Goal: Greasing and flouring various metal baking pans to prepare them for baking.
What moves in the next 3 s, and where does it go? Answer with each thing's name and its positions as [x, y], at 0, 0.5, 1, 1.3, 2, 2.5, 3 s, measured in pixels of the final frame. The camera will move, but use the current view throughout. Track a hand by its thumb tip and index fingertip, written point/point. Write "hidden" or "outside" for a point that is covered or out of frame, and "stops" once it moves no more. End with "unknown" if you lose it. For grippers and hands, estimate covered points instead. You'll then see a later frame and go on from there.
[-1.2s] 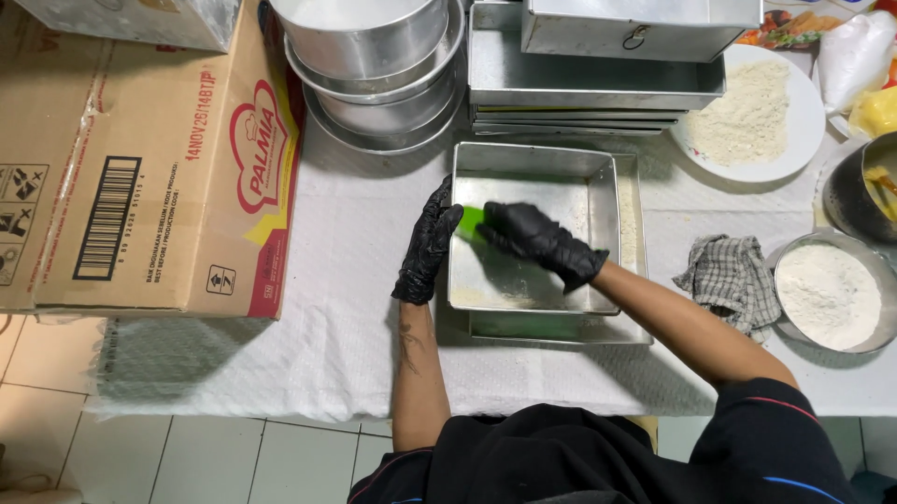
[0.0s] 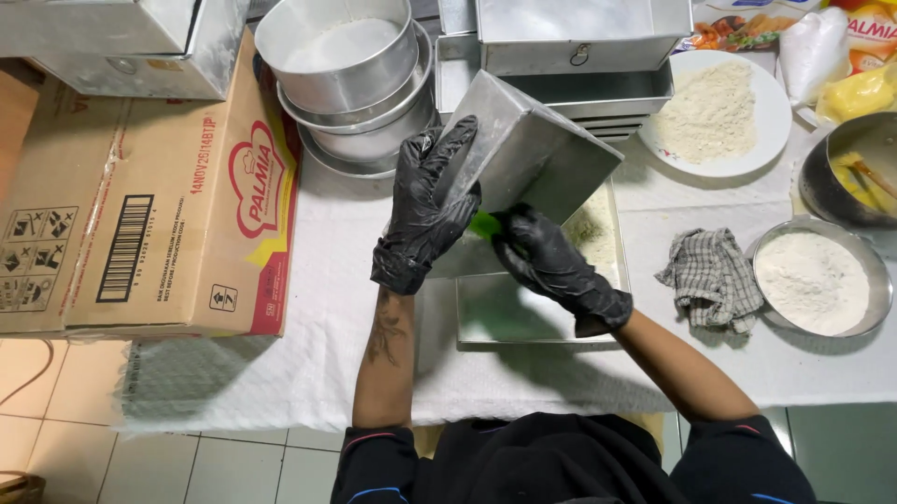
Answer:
square metal baking pan: [516, 168] [517, 155] [517, 160] [518, 153] [497, 149] [502, 149] [506, 153]
green plastic scraper: [485, 224] [477, 227] [491, 239] [479, 240] [449, 244] [468, 241] [564, 232]
left hand: [483, 189]/[472, 126] [508, 164]/[500, 101] [519, 162]/[511, 99] [511, 164]/[503, 103] [497, 162]/[469, 97] [500, 162]/[486, 96] [504, 173]/[489, 107]
right hand: [496, 242]/[497, 234] [484, 244]/[485, 228] [490, 251]/[496, 235] [454, 250]/[443, 232] [464, 262]/[459, 242] [480, 259]/[478, 237] [570, 249]/[578, 244]

